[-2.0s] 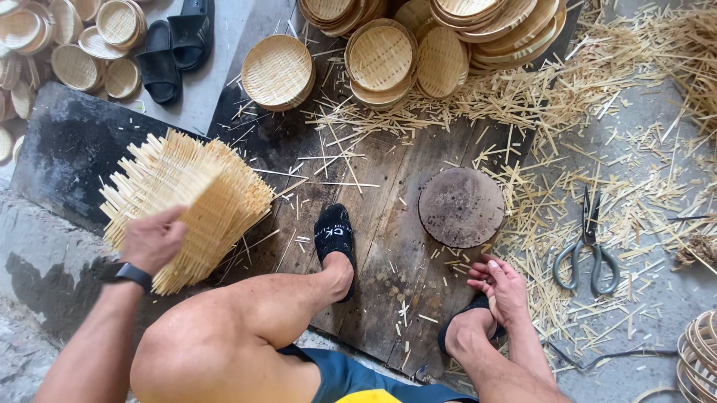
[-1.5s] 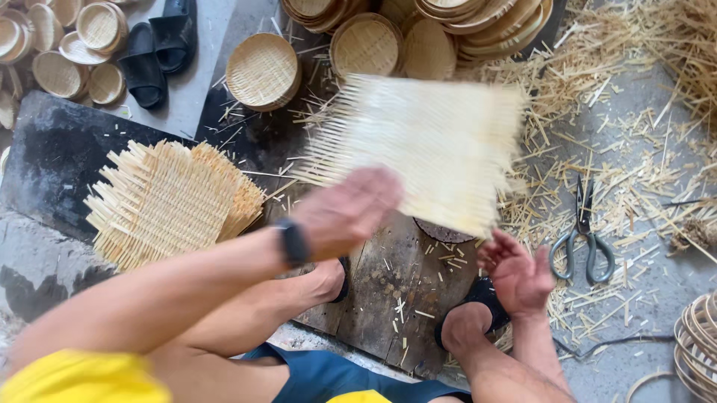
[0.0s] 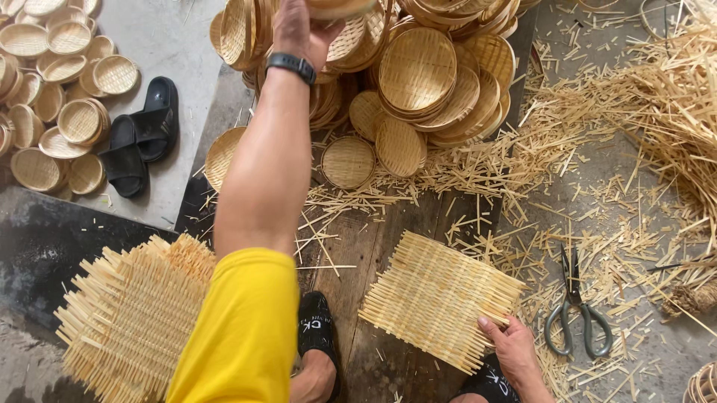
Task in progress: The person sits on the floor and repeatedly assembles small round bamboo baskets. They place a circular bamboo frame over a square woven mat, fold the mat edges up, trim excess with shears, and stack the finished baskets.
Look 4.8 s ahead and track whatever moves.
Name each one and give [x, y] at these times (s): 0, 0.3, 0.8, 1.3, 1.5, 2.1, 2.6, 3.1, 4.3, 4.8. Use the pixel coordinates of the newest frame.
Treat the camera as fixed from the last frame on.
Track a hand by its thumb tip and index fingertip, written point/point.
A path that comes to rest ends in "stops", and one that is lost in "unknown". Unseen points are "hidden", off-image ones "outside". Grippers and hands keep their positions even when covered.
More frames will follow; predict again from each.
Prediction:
square woven bamboo mat: [441, 300] [441, 300] [441, 299] [442, 304] [444, 303] [445, 301] [431, 304] [448, 313] stops
thin bamboo ring: outside outside outside outside outside outside outside hidden outside [471, 378]
round woven bamboo basket: [339, 6] [328, 23] hidden hidden hidden hidden hidden hidden hidden hidden
left hand: outside [346, 120]/[321, 96] [397, 296]/[388, 285] [400, 291]/[393, 284] [406, 292]/[390, 258] [415, 343]/[447, 311] [409, 357]/[437, 325] [485, 339]/[469, 304] [414, 277]/[425, 277] [388, 263]/[407, 281]
right hand: [482, 319]/[481, 313] [481, 319]/[482, 312] [479, 318]/[483, 308] [481, 320]/[485, 309] [481, 318]/[484, 310] [481, 318]/[486, 310] outside outside outside [574, 385]/[571, 349]

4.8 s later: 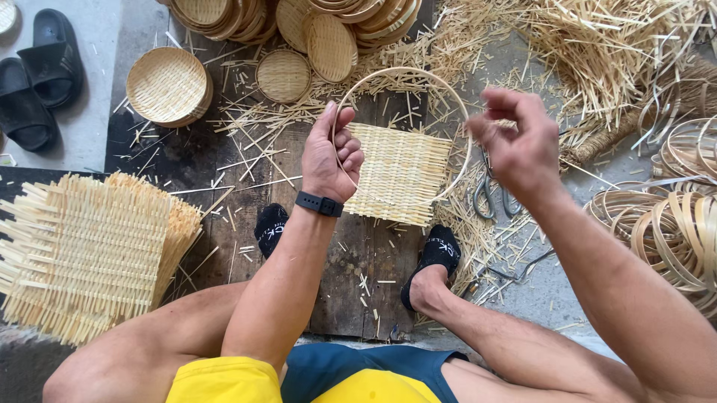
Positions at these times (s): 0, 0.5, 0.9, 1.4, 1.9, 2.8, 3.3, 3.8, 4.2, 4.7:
square woven bamboo mat: [394, 175] [394, 175] [394, 175] [394, 175] [394, 175] [394, 175] [389, 164] [387, 162] [383, 171] [377, 173]
thin bamboo ring: [401, 137] [411, 158] [387, 151] [381, 179] [379, 181] [379, 182] [384, 185] [386, 183] [380, 189] [374, 190]
left hand: [329, 107]/[348, 118] [345, 121]/[342, 147] [326, 129]/[338, 139] [343, 166]/[341, 164] [343, 170]/[340, 163] [341, 174]/[338, 170] [387, 147]/[389, 137] [387, 137]/[387, 138] [387, 138]/[384, 143] [386, 136]/[376, 152]
right hand: [472, 119]/[471, 110] [475, 107]/[480, 139] [444, 141]/[440, 135] [420, 178]/[424, 170] [419, 181]/[423, 176] [417, 182]/[421, 177] [367, 220]/[369, 169] [385, 160]/[396, 142] [396, 147]/[399, 162] [399, 141]/[396, 163]

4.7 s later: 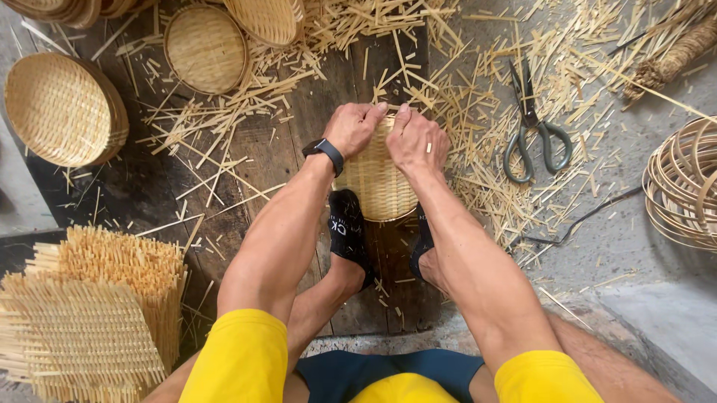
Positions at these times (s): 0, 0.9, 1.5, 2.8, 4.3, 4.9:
square woven bamboo mat: [381, 166] [393, 165] [399, 172] [386, 180] [377, 178] [382, 173]
metal shears: [531, 124] [531, 124] [519, 169] [448, 146] [450, 143] [445, 140]
left hand: [384, 103]/[375, 121] [351, 212]/[357, 194] [413, 196]/[407, 137] [392, 210]/[403, 149] [400, 199]/[370, 146] [394, 208]/[390, 146]
right hand: [404, 104]/[404, 129] [531, 157]/[550, 142] [496, 187]/[518, 180] [470, 144]/[485, 141] [469, 145]/[484, 139] [464, 149]/[487, 135]

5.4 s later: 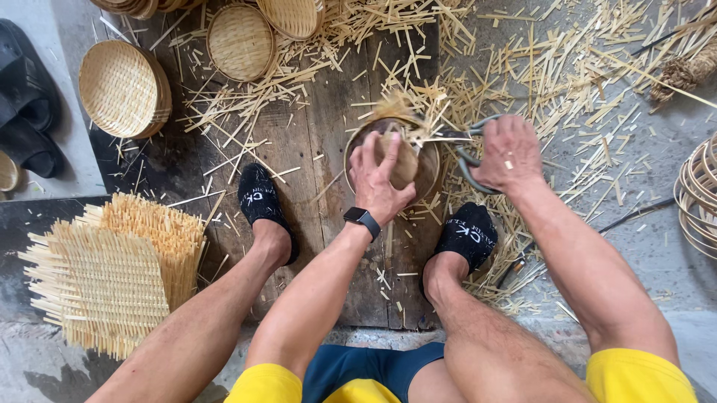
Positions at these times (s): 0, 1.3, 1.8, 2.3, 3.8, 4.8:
square woven bamboo mat: [394, 160] [393, 166] [394, 169] [396, 170] [403, 181] [400, 172]
thin bamboo ring: [394, 163] [393, 167] [394, 169] [395, 170] [404, 181] [402, 172]
round wooden mold with knob: [394, 163] [394, 168] [396, 172] [395, 171] [401, 178] [414, 169]
metal shears: [462, 141] [458, 142] [454, 147] [527, 110] [544, 105] [544, 105]
left hand: [412, 188]/[397, 133] [398, 203]/[415, 147] [392, 209]/[422, 157] [410, 204]/[403, 145] [366, 156]/[359, 152] [374, 173]/[371, 151]
right hand: [478, 159]/[500, 140] [469, 167]/[497, 141] [476, 163]/[497, 138] [513, 142]/[545, 139] [444, 189]/[444, 192] [402, 205]/[437, 138]

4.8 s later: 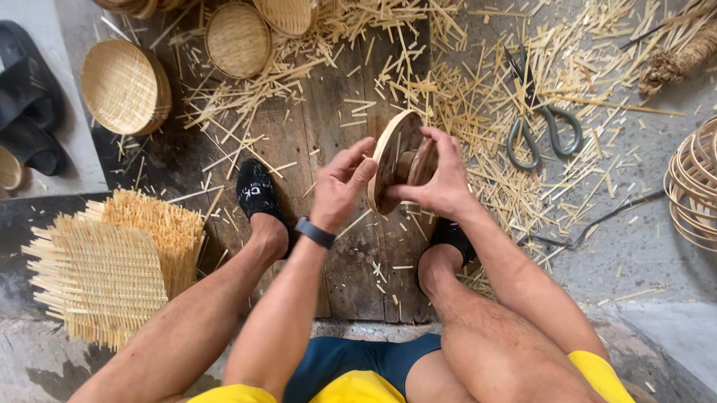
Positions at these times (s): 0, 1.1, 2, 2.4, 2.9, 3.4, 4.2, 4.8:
square woven bamboo mat: [392, 162] [337, 143] [167, 54] [88, 62] [108, 66] [113, 85] stops
woven bamboo mat with long protruding strips: [96, 275] [96, 275] [96, 275] [96, 275] [96, 275] [96, 275] [115, 120] [388, 146]
thin bamboo ring: [394, 162] [337, 143] [166, 54] [87, 62] [106, 66] [108, 82] stops
round wooden mold with knob: [408, 162] [491, 161] [418, 154] [443, 154] [443, 155] [386, 131] [386, 131] hidden
left hand: [368, 165]/[365, 144] [380, 144]/[359, 117] [202, 121]/[208, 111] [147, 93]/[144, 86] [167, 103]/[168, 96] [94, 188]/[18, 152] [118, 224]/[109, 191] [341, 155]/[324, 144]
right hand: [397, 197]/[430, 131] [522, 176]/[494, 156] [483, 157]/[457, 152] [478, 179]/[464, 189] [475, 176]/[465, 183] [416, 164]/[406, 177] [463, 153]/[437, 166] [436, 150]/[440, 139]

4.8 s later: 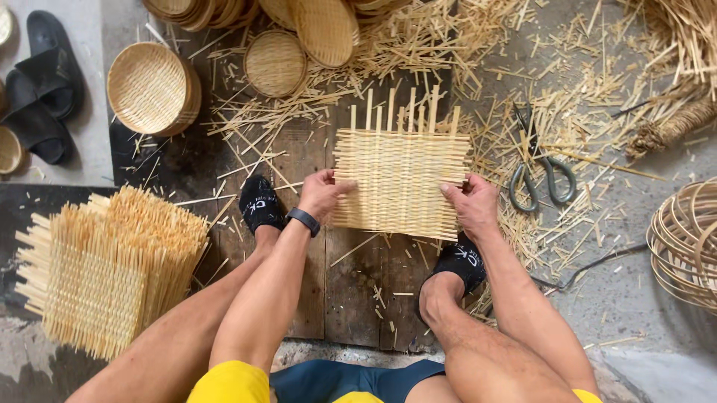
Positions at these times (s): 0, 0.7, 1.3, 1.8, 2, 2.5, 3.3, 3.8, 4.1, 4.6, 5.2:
woven bamboo mat with long protruding strips: [400, 179] [399, 182] [393, 186] [393, 184] [393, 183] [394, 185] [400, 181] [386, 189] stops
bundle of bamboo rings: [686, 244] [686, 244] [686, 244] [686, 244] [686, 244] [686, 244] [686, 244] [686, 244] [686, 244] outside outside
left hand: [355, 182]/[339, 171] [393, 188]/[407, 160] [401, 197]/[454, 170] [408, 191]/[442, 169] [402, 190]/[456, 157] [353, 188]/[346, 176] [388, 227]/[385, 230] [371, 236]/[372, 236] [369, 240]/[371, 242] [403, 271]/[401, 272] [399, 262]/[399, 263]
right hand: [444, 188]/[447, 178] [451, 189]/[471, 176] [432, 233]/[447, 217] [429, 232]/[441, 216] [436, 219]/[459, 205] [434, 192]/[441, 183] [439, 190]/[447, 181] [437, 196]/[460, 185] outside outside outside

